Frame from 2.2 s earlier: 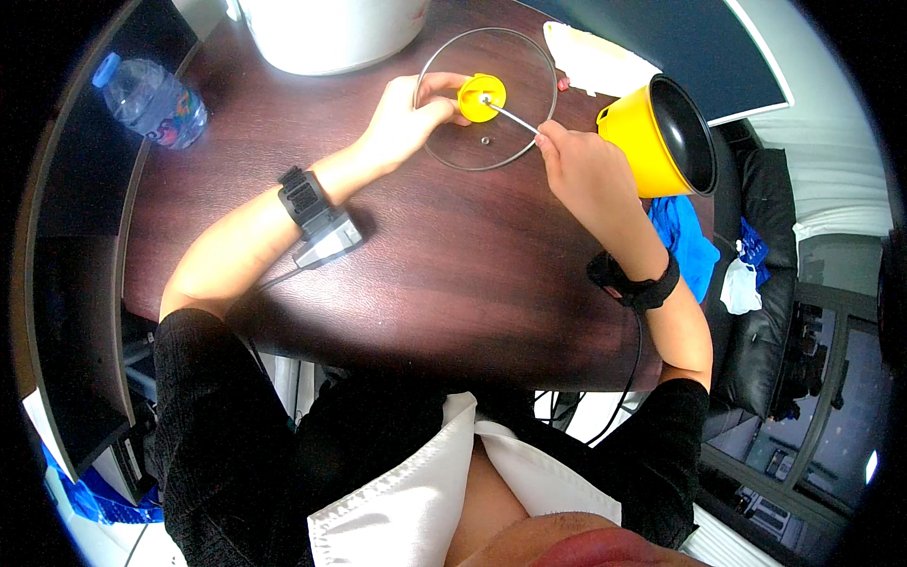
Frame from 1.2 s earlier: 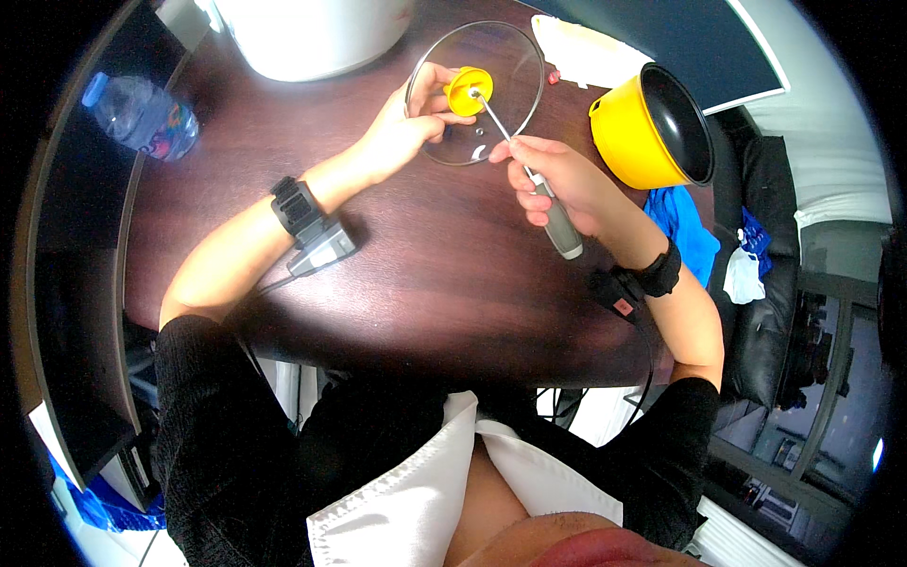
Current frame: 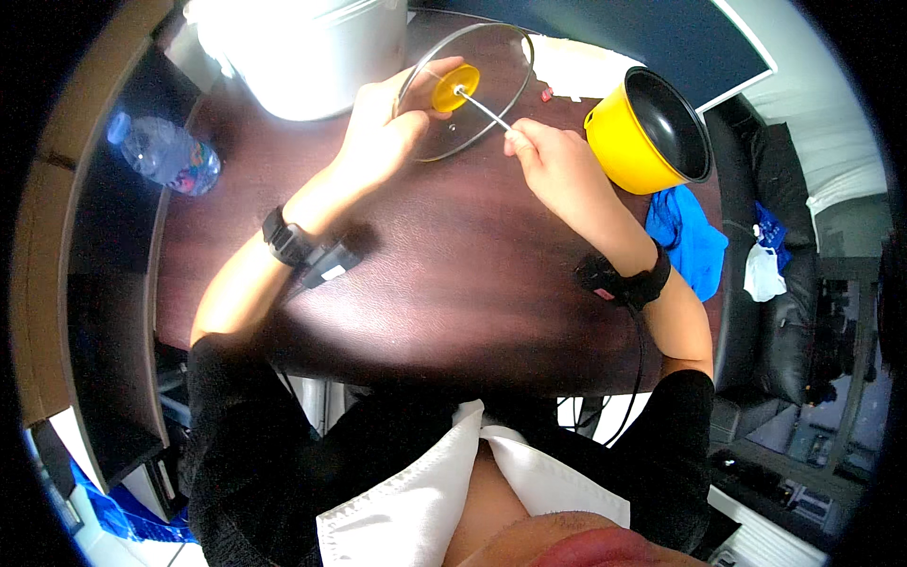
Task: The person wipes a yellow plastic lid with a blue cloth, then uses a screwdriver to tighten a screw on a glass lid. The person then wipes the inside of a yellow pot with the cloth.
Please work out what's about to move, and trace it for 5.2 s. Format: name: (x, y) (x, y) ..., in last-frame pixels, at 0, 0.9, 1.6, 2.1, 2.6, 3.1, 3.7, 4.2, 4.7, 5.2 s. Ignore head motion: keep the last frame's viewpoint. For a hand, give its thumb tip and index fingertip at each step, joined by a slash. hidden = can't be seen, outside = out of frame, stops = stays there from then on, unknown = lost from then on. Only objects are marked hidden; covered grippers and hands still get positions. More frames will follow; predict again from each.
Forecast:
glass lid with yellow knob: (461, 91) (523, 29) (542, 23) (521, 15) (535, 29) (536, 33) (530, 35) (522, 17) (523, 24) (527, 39)
gray-handled screwdriver: (516, 135) (569, 91) (562, 118) (578, 92) (580, 94) (580, 96) (558, 117) (574, 88) (572, 91) (558, 109)
left hand: (419, 116)/(458, 62) (458, 24)/outside (497, 18)/outside (466, 1)/outside (484, 21)/outside (485, 24)/outside (492, 27)/(538, 0) (479, 11)/outside (457, 23)/outside (491, 32)/(531, 10)
right hand: (509, 136)/(514, 143) (573, 98)/(574, 110) (553, 97)/(531, 122) (577, 96)/(579, 109) (577, 98)/(582, 112) (577, 102)/(584, 117) (549, 101)/(531, 123) (569, 92)/(573, 102) (567, 95)/(575, 110) (555, 101)/(542, 110)

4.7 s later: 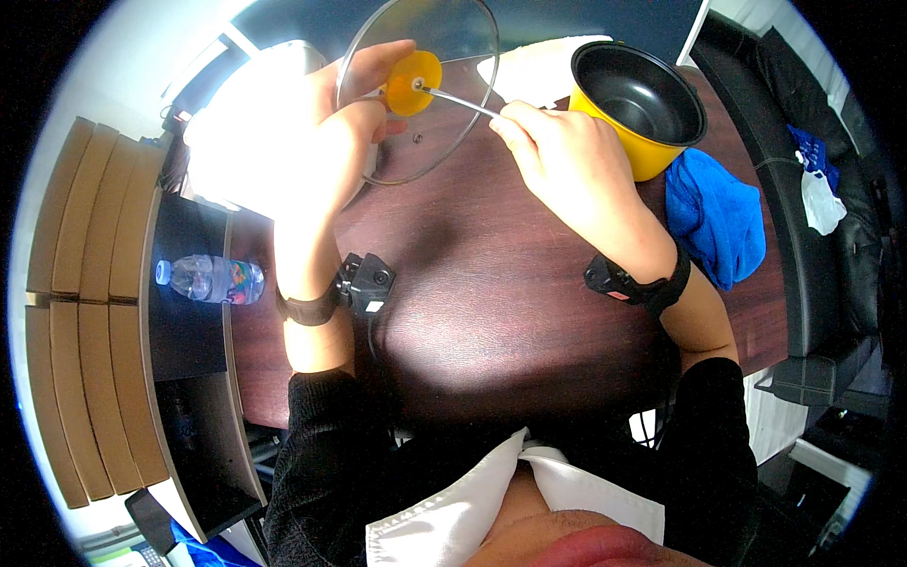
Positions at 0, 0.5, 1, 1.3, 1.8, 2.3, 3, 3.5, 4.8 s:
glass lid with yellow knob: (418, 85) (428, 98) (387, 86) (408, 99) (426, 111) (427, 89) (451, 58) (449, 41) (456, 65)
gray-handled screwdriver: (505, 119) (502, 142) (499, 121) (497, 125) (503, 135) (508, 166) (515, 112) (521, 148) (533, 112)
left hand: (359, 122)/(398, 52) (391, 112)/(418, 67) (321, 126)/(355, 61) (332, 131)/(371, 58) (368, 133)/(415, 76) (373, 126)/(412, 53) (408, 103)/(439, 23) (374, 136)/(383, 78) (388, 127)/(436, 27)
right hand: (499, 127)/(519, 135) (491, 138)/(491, 149) (485, 130)/(509, 140) (484, 134)/(513, 141) (490, 141)/(524, 157) (479, 130)/(504, 191) (494, 106)/(523, 159) (505, 102)/(541, 187) (514, 115)/(544, 148)

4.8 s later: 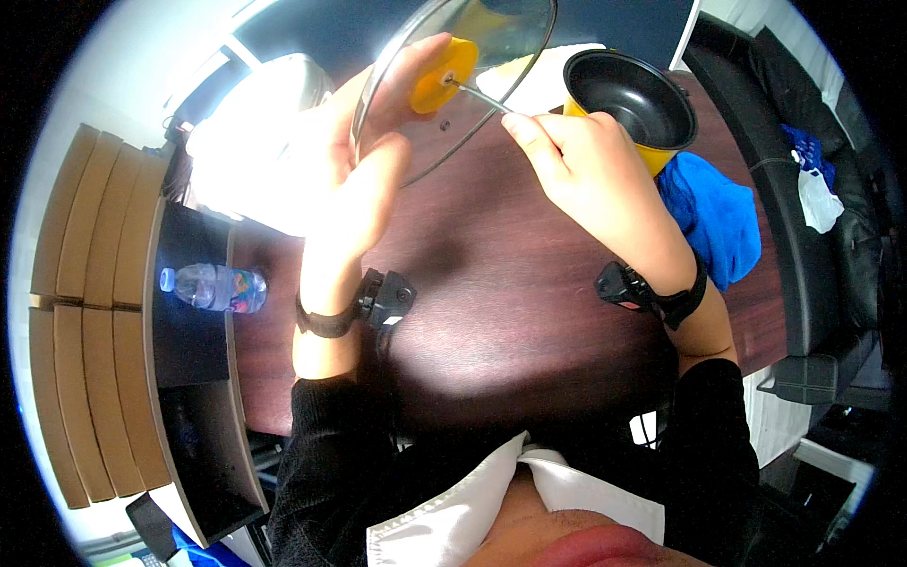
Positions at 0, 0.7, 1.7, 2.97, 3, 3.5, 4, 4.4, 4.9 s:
glass lid with yellow knob: (449, 79) (440, 79) (437, 82) (444, 111) (444, 113) (453, 116) (455, 118) (454, 113) (439, 100)
gray-handled screwdriver: (524, 122) (514, 118) (509, 178) (525, 138) (525, 138) (517, 150) (513, 160) (520, 175) (519, 140)
left hand: (387, 139)/(429, 43) (384, 128)/(415, 36) (370, 144)/(397, 50) (390, 138)/(434, 64) (395, 141)/(440, 69) (427, 141)/(448, 89) (424, 152)/(453, 89) (417, 153)/(449, 81) (366, 132)/(406, 58)
right hand: (506, 125)/(537, 157) (496, 117)/(529, 152) (486, 128)/(538, 207) (504, 144)/(541, 159) (503, 148)/(545, 166) (492, 153)/(536, 175) (477, 150)/(532, 191) (475, 145)/(531, 201) (482, 132)/(527, 171)

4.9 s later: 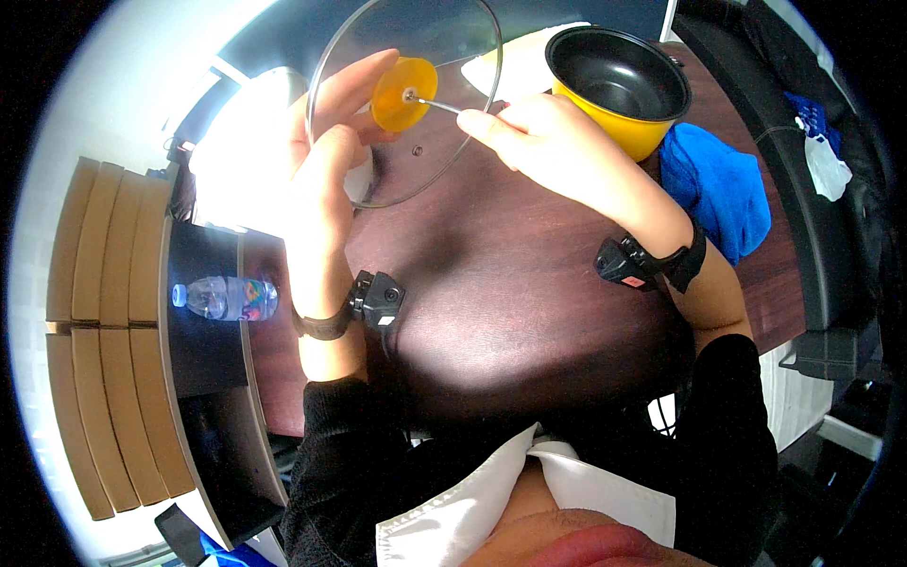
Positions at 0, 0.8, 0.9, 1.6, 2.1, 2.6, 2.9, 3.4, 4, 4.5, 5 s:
glass lid with yellow knob: (408, 96) (415, 103) (411, 105) (407, 100) (410, 93) (410, 90) (420, 83) (407, 83) (426, 57) (428, 50) (423, 45)
gray-handled screwdriver: (499, 126) (497, 126) (497, 126) (497, 129) (500, 127) (502, 126) (506, 121) (500, 164) (511, 152) (515, 150) (523, 96)
left hand: (341, 138)/(372, 60) (336, 134)/(374, 72) (329, 136)/(369, 76) (326, 135)/(358, 66) (314, 137)/(338, 55) (322, 141)/(343, 54) (369, 162)/(369, 64) (361, 169)/(335, 77) (378, 123)/(373, 42) (363, 95)/(354, 36) (359, 83)/(364, 26)
right hand: (458, 122)/(512, 156) (466, 126)/(518, 158) (466, 123)/(518, 156) (465, 128)/(519, 163) (468, 127)/(519, 162) (471, 125)/(519, 160) (470, 118)/(522, 158) (453, 115)/(536, 194) (469, 94)/(528, 182) (469, 89)/(524, 185) (482, 96)/(540, 130)

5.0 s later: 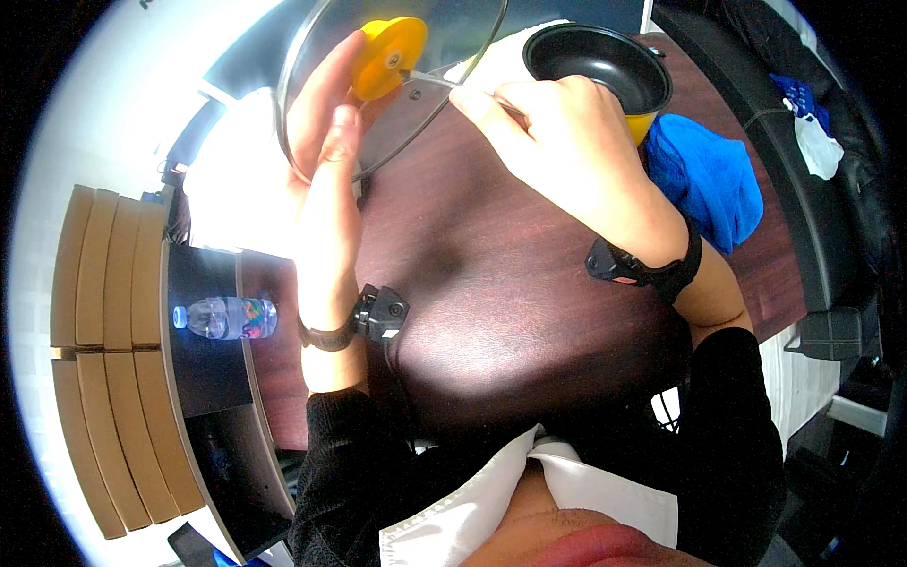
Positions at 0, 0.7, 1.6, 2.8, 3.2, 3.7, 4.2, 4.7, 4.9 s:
glass lid with yellow knob: (394, 61) (403, 75) (380, 107) (374, 89) (429, 119) (432, 132) (437, 133) (421, 130) (410, 129)
gray-handled screwdriver: (499, 102) (499, 108) (470, 146) (500, 107) (551, 184) (533, 197) stops
left hand: (334, 104)/(336, 46) (362, 124)/(352, 57) (338, 203)/(328, 103) (319, 116)/(345, 68) (379, 108)/(414, 94) (395, 114)/(421, 109) (411, 117)/(423, 111) (397, 115)/(408, 107) (390, 114)/(398, 104)
right hand: (457, 105)/(519, 134) (456, 108)/(515, 138) (426, 130)/(494, 182) (451, 88)/(507, 123) (530, 102)/(543, 155) (523, 151)/(525, 178) (521, 158)/(530, 183) stops

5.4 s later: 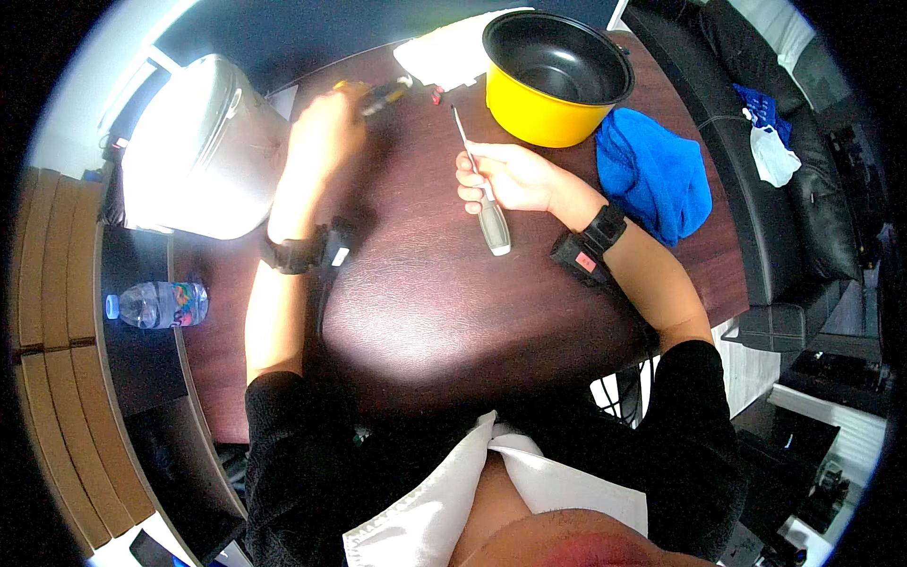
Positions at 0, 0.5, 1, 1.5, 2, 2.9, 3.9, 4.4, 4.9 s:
glass lid with yellow knob: (368, 101) (370, 117) stops
gray-handled screwdriver: (479, 184) (470, 184) (463, 181) (478, 189) (416, 211) (474, 220) stops
blue cloth: (653, 174) (653, 174) (653, 174) (653, 174) (653, 174) (711, 172) (609, 249) (634, 279) (593, 263)
left hand: (350, 114)/(359, 89) (367, 119)/(368, 105) (357, 88)/(344, 104) (369, 91)/(356, 103) (390, 125)/(369, 127) (460, 110)/(439, 130) (660, 249)/(646, 200) (625, 240)/(634, 121) (600, 169)/(577, 123)
right hand: (466, 143)/(468, 167) (465, 143)/(470, 167) (466, 143)/(473, 167) (454, 181)/(451, 160) (468, 198)/(457, 174) (772, 158)/(752, 141) (724, 154)/(672, 115) (718, 157)/(674, 127) (623, 180)/(663, 138)

